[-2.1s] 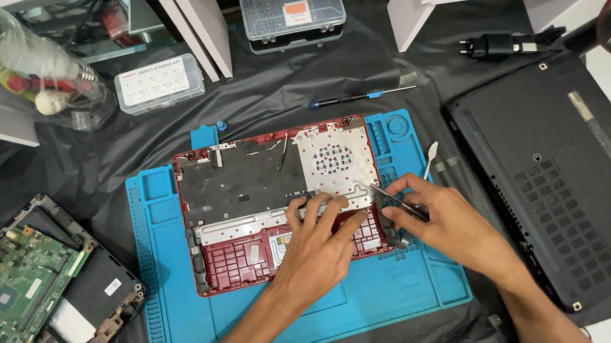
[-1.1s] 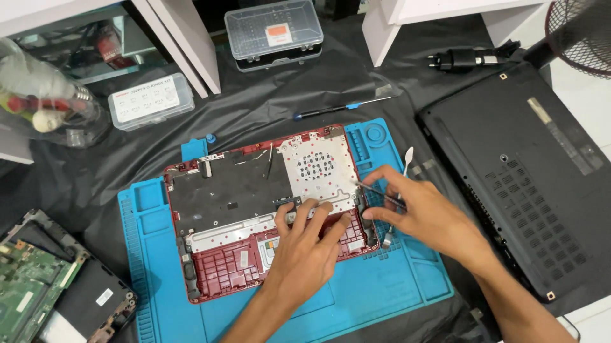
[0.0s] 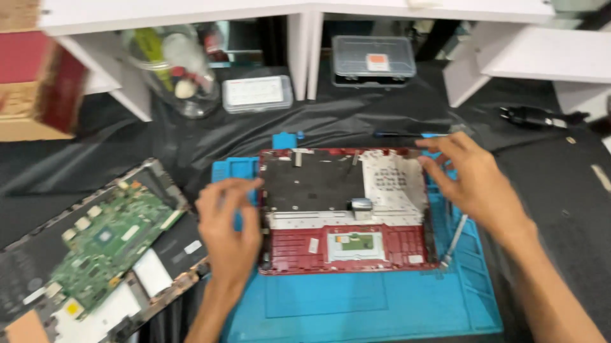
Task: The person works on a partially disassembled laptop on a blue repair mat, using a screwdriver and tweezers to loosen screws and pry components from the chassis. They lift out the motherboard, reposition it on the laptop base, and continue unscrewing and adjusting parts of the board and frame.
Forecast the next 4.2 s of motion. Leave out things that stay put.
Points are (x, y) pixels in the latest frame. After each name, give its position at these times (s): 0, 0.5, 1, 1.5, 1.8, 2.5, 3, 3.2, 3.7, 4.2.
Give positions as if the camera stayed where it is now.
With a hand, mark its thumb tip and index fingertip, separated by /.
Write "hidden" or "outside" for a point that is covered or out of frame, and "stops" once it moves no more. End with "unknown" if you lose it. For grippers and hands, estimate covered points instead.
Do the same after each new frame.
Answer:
green laptop motherboard: (113, 243) (113, 243) (113, 243) (138, 226) (161, 208) (293, 173) (237, 167) (257, 175) (275, 177) (298, 175)
left hand: (244, 204)/(254, 184) (257, 218)/(257, 194) (159, 211)/(108, 178) (158, 247)/(88, 207) (188, 226)/(143, 173) (240, 206)/(203, 170) (180, 192)/(194, 187) (203, 195)/(213, 197) (227, 192)/(237, 190) (249, 191)/(261, 181)
right hand: (425, 161)/(421, 141) (342, 175)/(353, 172) (361, 158)/(362, 148) (300, 193)/(298, 181) (331, 173)/(326, 162) (352, 148)/(340, 133) (348, 174)/(328, 160) (352, 172)/(341, 162) (357, 161)/(355, 154) (355, 160)/(351, 156)

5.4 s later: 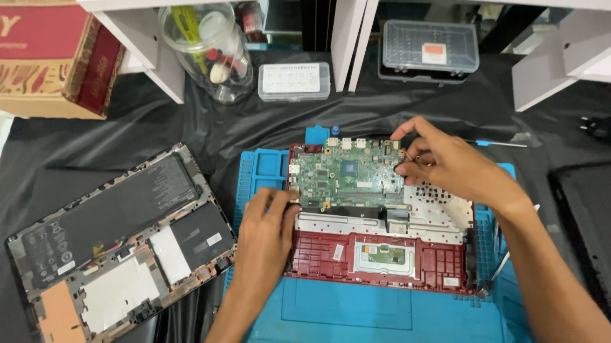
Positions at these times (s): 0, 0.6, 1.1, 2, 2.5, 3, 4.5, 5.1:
left hand: (295, 208)/(293, 196) (297, 217)/(292, 214) (278, 204)/(281, 195) (274, 206)/(280, 182) (277, 209)/(284, 187) (280, 214)/(290, 187) (312, 142)/(310, 139) (305, 161)/(307, 143)
right hand: (396, 168)/(397, 143) (393, 172)/(391, 147) (389, 177)/(390, 150) (390, 176)/(390, 151) (387, 175)/(391, 150) (387, 173)/(390, 144) (386, 177)/(392, 151) (388, 172)/(390, 147)

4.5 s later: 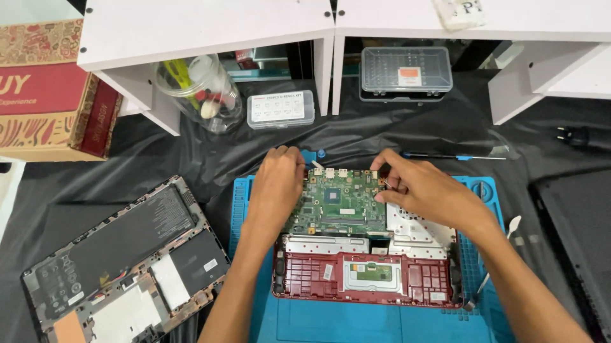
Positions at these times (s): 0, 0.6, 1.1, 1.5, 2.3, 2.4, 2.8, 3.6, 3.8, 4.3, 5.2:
green laptop motherboard: (336, 202) (334, 199) (337, 197) (338, 194) (348, 195) (353, 193) (333, 241) stops
red laptop chassis: (366, 238) (366, 238) (366, 238) (366, 238) (366, 238) (366, 238) (366, 238) (367, 230) (366, 231) (368, 256) (377, 274)
black and blue screwdriver: (453, 157) (453, 157) (453, 157) (453, 157) (453, 157) (453, 157) (444, 149) (441, 142) (444, 152) (433, 160) (437, 116)
left hand: (300, 167)/(298, 164) (294, 186)/(294, 169) (295, 194)/(292, 166) (295, 192)/(309, 154) (360, 204)/(371, 162) (361, 203)/(375, 162) (371, 197)/(384, 165) (300, 167)/(290, 168) (299, 161)/(290, 162) (288, 176)/(270, 196) (332, 186)/(332, 182)
right hand: (371, 197)/(376, 171) (372, 193)/(373, 168) (397, 174)/(378, 159) (406, 157)/(396, 142) (403, 165)/(394, 159) (408, 163)/(400, 156) (465, 134)/(457, 128) (449, 147)/(449, 138) (439, 161)/(445, 153) (429, 166)/(435, 174) (433, 136)/(428, 117)

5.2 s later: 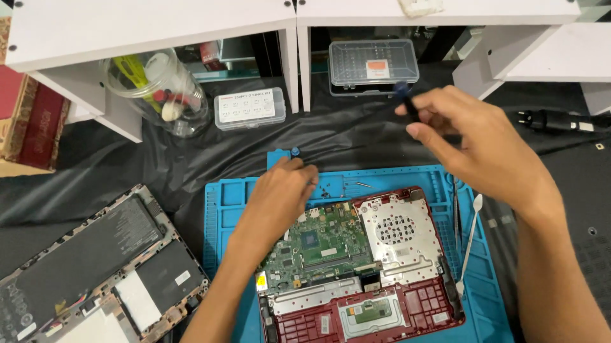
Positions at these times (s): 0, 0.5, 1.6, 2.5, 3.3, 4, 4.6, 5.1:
black and blue screwdriver: (412, 112) (410, 120) (424, 108) (421, 121) (408, 146) (267, 200) (311, 174) (394, 104)
tiny black screw: hidden hidden (330, 158) (335, 176) (326, 202) (232, 251) hidden hidden
left hand: (310, 188)/(310, 184) (317, 184)/(316, 184) (320, 159)/(317, 153) (327, 165)/(330, 144) (292, 288)/(278, 269) (296, 314)/(284, 275) (292, 274)/(279, 253) (319, 186)/(317, 180)
right hand: (410, 134)/(404, 114) (407, 130)/(410, 104) (446, 103)/(457, 78) (441, 112)/(464, 71) (423, 134)/(492, 94) (288, 193)/(310, 141) (326, 164)/(361, 101) (394, 88)/(443, 14)

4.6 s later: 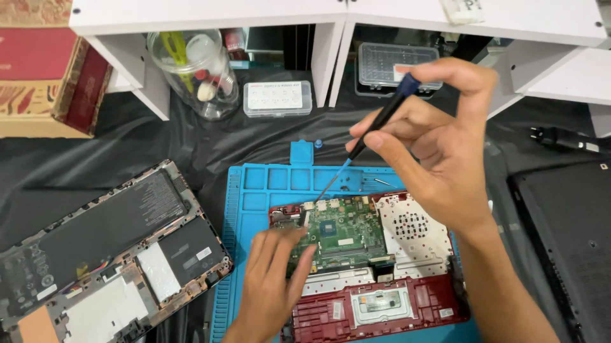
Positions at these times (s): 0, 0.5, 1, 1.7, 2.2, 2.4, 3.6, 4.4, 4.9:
black and blue screwdriver: (365, 141) (435, 86) (469, 77) (455, 84) (392, 102) (352, 131) (342, 134) (299, 175) (269, 203)
tiny black screw: hidden hidden hidden hidden (303, 192) (301, 191) (288, 192) (280, 207) hidden
left hand: (314, 251)/(303, 230) (343, 171)/(341, 166) (359, 181)/(354, 176) (361, 179)/(355, 174) (297, 193)/(290, 190) (294, 195)/(290, 188) (284, 195)/(284, 187) (285, 252)/(282, 244) (290, 273)/(281, 256)
right hand: (373, 137)/(418, 77) (441, 73)/(498, 6) (470, 64)/outside (453, 73)/(508, 7) (397, 95)/(448, 44) (366, 121)/(408, 64) (352, 124)/(401, 81) (308, 177)/(324, 139) (286, 207)/(284, 180)

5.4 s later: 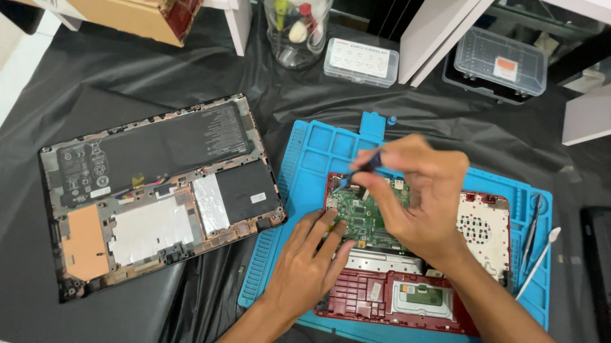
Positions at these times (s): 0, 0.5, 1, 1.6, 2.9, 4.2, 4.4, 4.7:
black and blue screwdriver: (358, 171) (356, 176) (357, 172) (361, 174) (533, 285) (601, 221) stops
metal tweezers: (531, 234) (531, 234) (531, 234) (531, 234) (531, 234) (543, 221) (542, 219) (578, 235)
left hand: (351, 248)/(343, 226) (351, 248)/(343, 225) (352, 249)/(343, 226) (352, 247)/(345, 226) (358, 211)/(363, 206) (429, 256)/(450, 237) (429, 265)/(448, 246) (425, 288)/(441, 263)
right hand: (357, 186)/(384, 156) (368, 174)/(398, 152) (368, 173)/(396, 147) (365, 173)/(396, 153) (529, 289)/(528, 281) (551, 234)/(580, 216) (556, 235)/(579, 215) (603, 239)/(608, 225)

